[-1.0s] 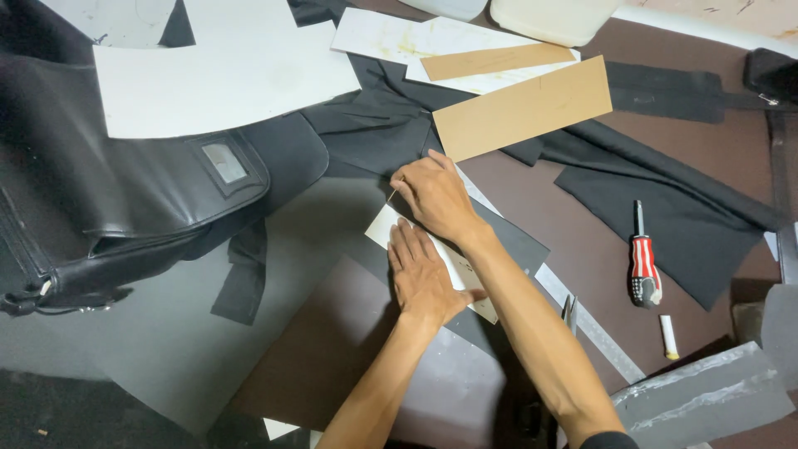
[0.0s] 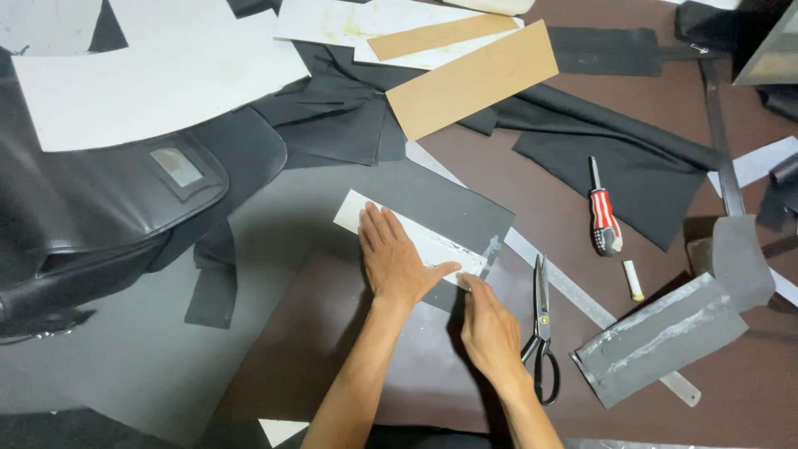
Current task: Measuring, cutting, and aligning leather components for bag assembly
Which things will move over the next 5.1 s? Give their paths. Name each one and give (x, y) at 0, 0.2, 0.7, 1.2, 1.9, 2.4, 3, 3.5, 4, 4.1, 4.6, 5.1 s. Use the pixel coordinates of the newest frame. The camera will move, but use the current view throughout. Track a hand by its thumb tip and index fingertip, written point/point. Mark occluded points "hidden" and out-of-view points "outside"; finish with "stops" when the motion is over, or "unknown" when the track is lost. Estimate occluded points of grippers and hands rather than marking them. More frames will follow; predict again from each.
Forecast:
thin yellow marking stick: hidden hidden hidden (534, 287) (574, 284) (596, 284) stops
left hand: (463, 265)/(382, 209) (439, 245)/(383, 210) (439, 254)/(386, 212) (421, 260)/(385, 216) (437, 261)/(384, 213) (450, 267)/(386, 211) (444, 271)/(384, 215) (433, 264)/(377, 218) stops
right hand: (472, 301)/(463, 276) (473, 310)/(464, 278) (476, 332)/(464, 283) (540, 303)/(530, 289) (579, 295)/(578, 289) (525, 307)/(534, 286) (460, 313)/(473, 284) stops

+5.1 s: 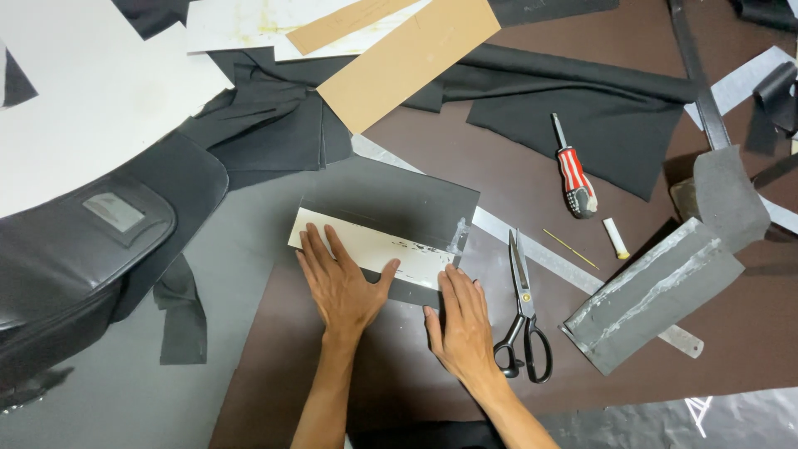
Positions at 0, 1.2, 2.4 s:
white rectangular template strip: (370, 249) (371, 251) (553, 216)
left hand: (396, 259)/(325, 226) (395, 261)/(322, 229) (297, 289)/(278, 267)
right hand: (429, 308)/(441, 276) (429, 307)/(438, 277) (565, 285)/(566, 277)

